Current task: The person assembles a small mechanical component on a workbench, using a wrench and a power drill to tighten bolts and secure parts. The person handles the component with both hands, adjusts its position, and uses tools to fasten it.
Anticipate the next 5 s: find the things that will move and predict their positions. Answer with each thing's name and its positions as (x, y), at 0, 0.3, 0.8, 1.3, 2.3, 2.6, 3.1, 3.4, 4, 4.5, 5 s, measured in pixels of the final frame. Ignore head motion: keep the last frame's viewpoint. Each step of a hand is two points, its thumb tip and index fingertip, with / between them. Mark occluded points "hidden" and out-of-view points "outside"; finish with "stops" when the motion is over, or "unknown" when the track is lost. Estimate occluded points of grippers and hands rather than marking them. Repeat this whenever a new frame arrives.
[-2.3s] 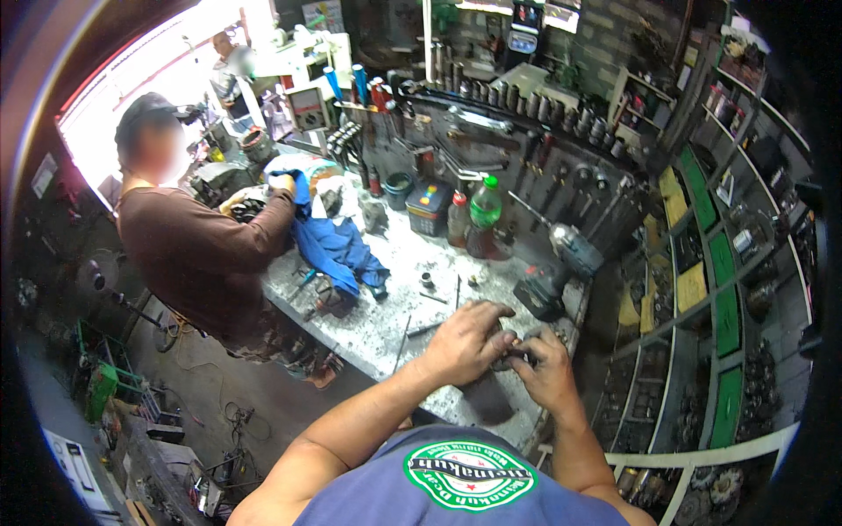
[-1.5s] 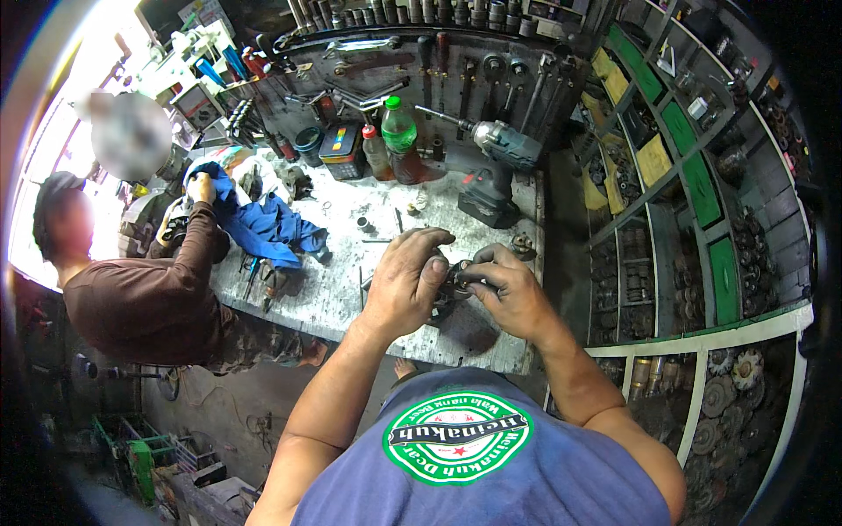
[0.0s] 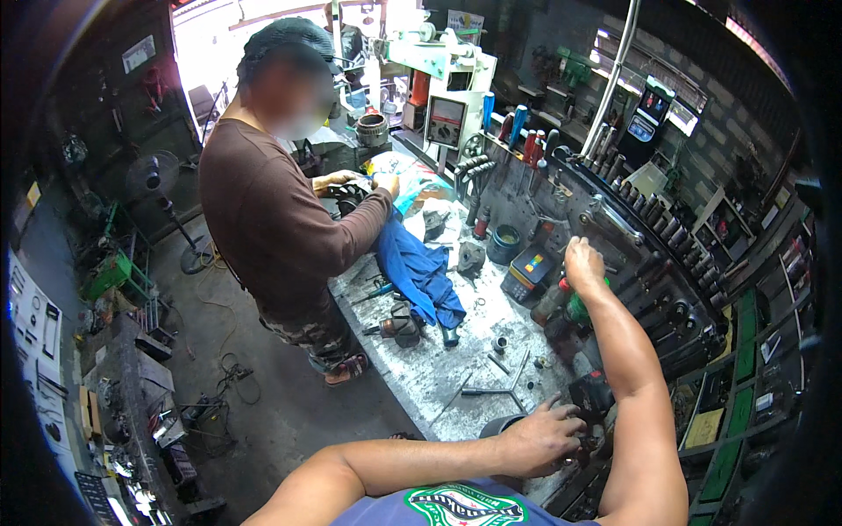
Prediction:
Y-shaped socket wrench: (579, 247) (621, 308) (610, 469) (602, 449) (639, 445) (640, 427) (621, 303) (580, 256) hidden hidden hidden
left hand: (550, 464)/(575, 445) (543, 461)/(570, 440) (548, 456)/(562, 440) (547, 457)/(563, 440) (550, 458)/(556, 445) (553, 457)/(560, 442) (550, 462)/(566, 445) (548, 462)/(567, 447) (552, 469)/(573, 452) stops
right hand: (570, 251)/(574, 248) (602, 314)/(595, 293) (605, 467)/(600, 463) (586, 457)/(595, 453) (646, 434)/(625, 419) (629, 428)/(628, 403) (618, 310)/(610, 300) (583, 267)/(576, 262) (564, 241)/(565, 240) (547, 223)/(549, 222) (551, 226)/(552, 226)

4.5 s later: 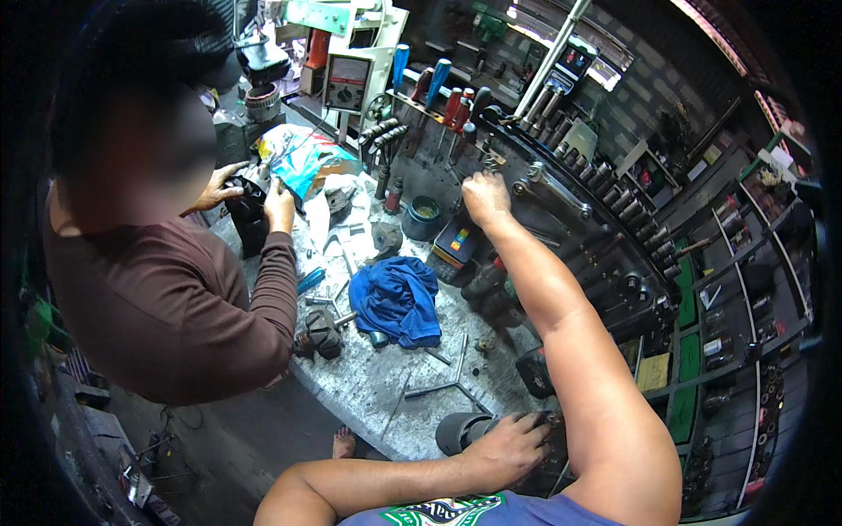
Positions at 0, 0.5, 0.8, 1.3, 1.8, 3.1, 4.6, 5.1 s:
dark starter motor with copper terminals: (497, 437) (499, 440) (497, 439) (497, 440) (497, 438) (496, 437) (520, 448) (521, 448)
Y-shaped socket wrench: (474, 188) (473, 194) (472, 190) (476, 189) (476, 188) (467, 184) (640, 488) (580, 450)
left hand: (531, 465)/(548, 443) (529, 466)/(546, 446) (528, 466)/(546, 446) (531, 465)/(547, 446) (532, 465)/(547, 448) (532, 462)/(549, 444) (518, 453)/(535, 427) (520, 456)/(540, 425)
right hand: (471, 191)/(472, 189) (477, 195)/(478, 195) (475, 192)/(478, 192) (478, 193)/(479, 194) (481, 198)/(483, 197) (467, 190)/(470, 187) (628, 482)/(598, 477) (570, 460)/(566, 456)

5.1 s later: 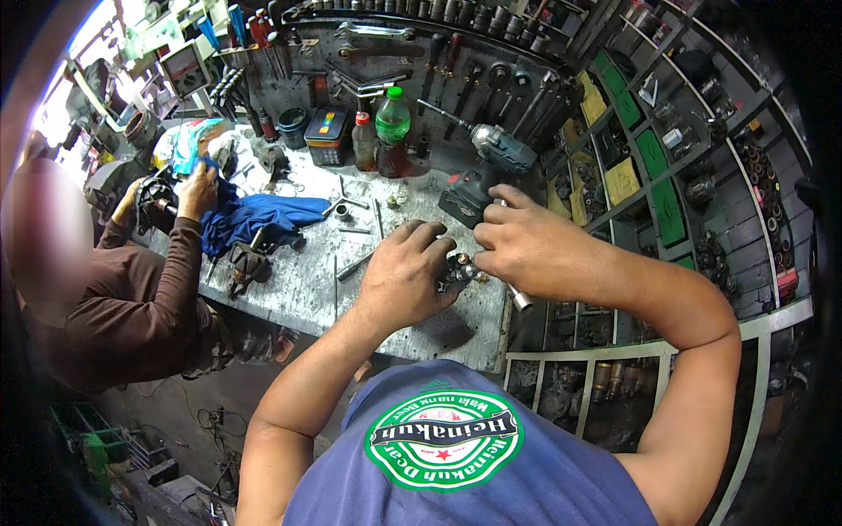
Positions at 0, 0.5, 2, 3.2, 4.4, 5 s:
Y-shaped socket wrench: (508, 252) (485, 266) (487, 263) (406, 254) (382, 226) (382, 226)
left hand: (453, 286)/(452, 242) (457, 284)/(455, 245) (452, 287)/(447, 250) (438, 286)/(433, 249) (448, 286)/(451, 244) (455, 285)/(462, 258)
right hand: (501, 268)/(497, 265) (483, 271)/(492, 265) (484, 278)/(488, 265) (413, 237)/(399, 221) (470, 269)/(461, 245) (471, 272)/(464, 252)

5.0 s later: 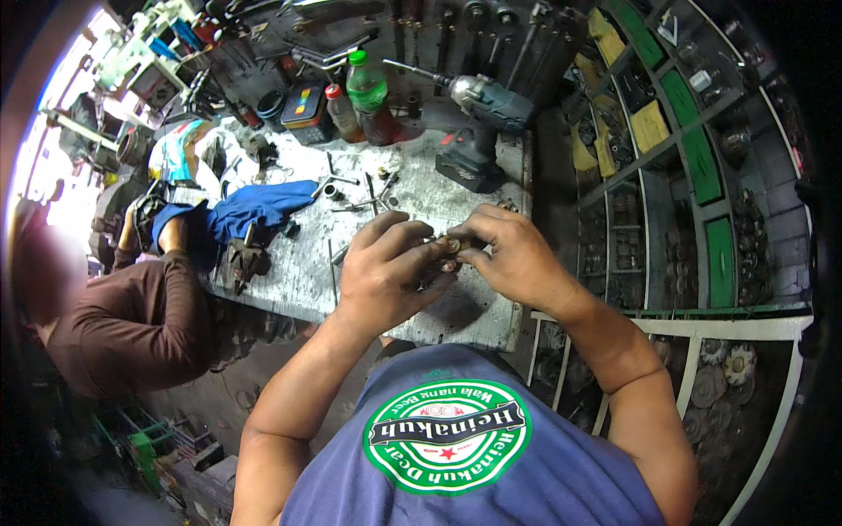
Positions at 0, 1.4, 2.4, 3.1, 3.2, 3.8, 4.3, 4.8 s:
dark starter motor with copper terminals: (435, 262) (429, 265) (429, 257) (428, 260) (429, 261) (432, 261) (443, 230) (431, 250)
left hand: (441, 273)/(444, 243) (442, 278)/(432, 219) (440, 263)/(422, 208) (449, 262)/(428, 198) (449, 262)/(428, 199) (451, 263)/(431, 201) (457, 251)/(439, 189) (444, 259)/(426, 197)
right hand: (462, 255)/(450, 232) (507, 220)/(503, 210) (460, 232)/(459, 216) (457, 239)/(452, 225) (459, 237)/(454, 225) (456, 234)/(457, 221) (458, 202)/(453, 185) (462, 228)/(444, 202)

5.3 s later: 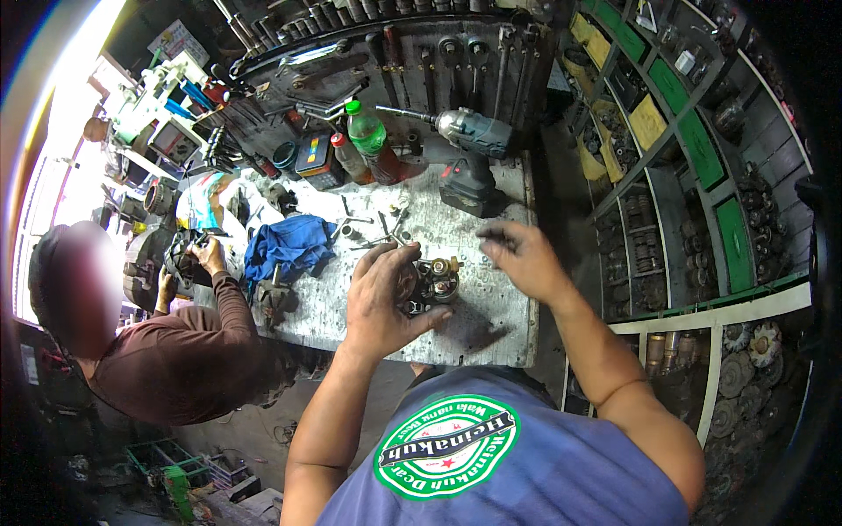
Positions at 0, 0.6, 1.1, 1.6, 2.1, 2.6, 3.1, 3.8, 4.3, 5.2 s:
dark starter motor with copper terminals: (428, 283) (436, 287) (435, 293) (427, 293) (433, 285) (437, 275) (443, 264) (453, 234) (447, 239) (446, 250)
Y-shaped socket wrench: (392, 235) (392, 235) (396, 236) (408, 224) (467, 231) (450, 228) (463, 226) (446, 217) (462, 209) (465, 216)
left hand: (442, 310)/(415, 247) (444, 313)/(439, 263) (454, 316)/(450, 265) (454, 314)/(450, 262) (454, 289)/(436, 254) (457, 267)/(441, 250) (459, 262)/(451, 256) (460, 246)/(448, 238) (464, 248)/(450, 248) (456, 256)/(448, 252)
right hand: (478, 250)/(476, 231) (481, 296)/(468, 263) (408, 234)/(404, 225) (403, 226)/(400, 222) (469, 233)/(461, 175) (441, 242)/(463, 227) (461, 249)/(457, 237) (441, 224)/(434, 210) (458, 225)/(453, 223) (466, 227)/(459, 215)

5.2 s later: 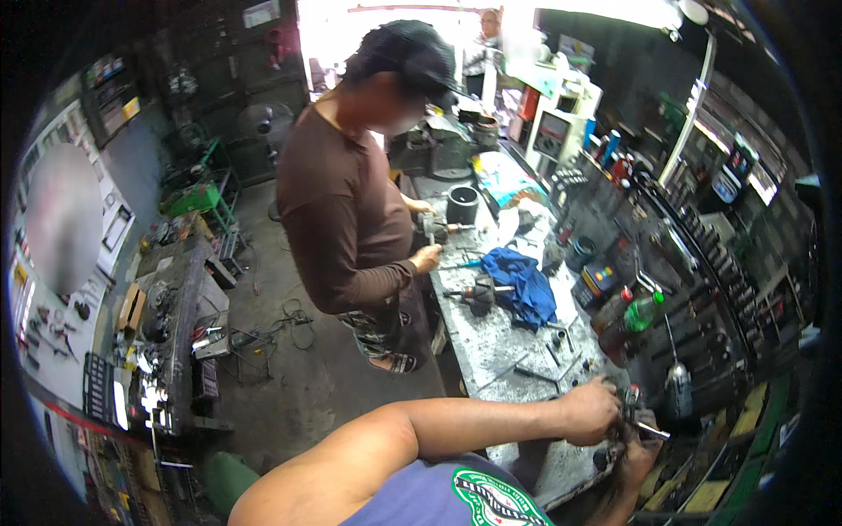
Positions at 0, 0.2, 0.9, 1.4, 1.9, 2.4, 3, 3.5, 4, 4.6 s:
Y-shaped socket wrench: (631, 421) (623, 422) (626, 422) (620, 418) (628, 415) (620, 419) (632, 421) (626, 427) (614, 421) (629, 425)
left hand: (598, 430)/(596, 423) (596, 434)/(589, 421) (604, 437)/(601, 427) (600, 433)/(600, 424) (600, 431)/(602, 421) (598, 433)/(594, 424) (585, 438)/(601, 413) (578, 438)/(612, 402) (584, 438)/(602, 407) (582, 435)/(603, 407)
right hand: (622, 425)/(628, 416) (616, 425)/(660, 396) (615, 426)/(629, 437) (621, 418)/(624, 420) (638, 397)/(644, 401) (618, 427)/(625, 423) (629, 425)/(634, 418) (626, 432)/(621, 427) (610, 422)/(621, 420) (625, 429)/(624, 427)

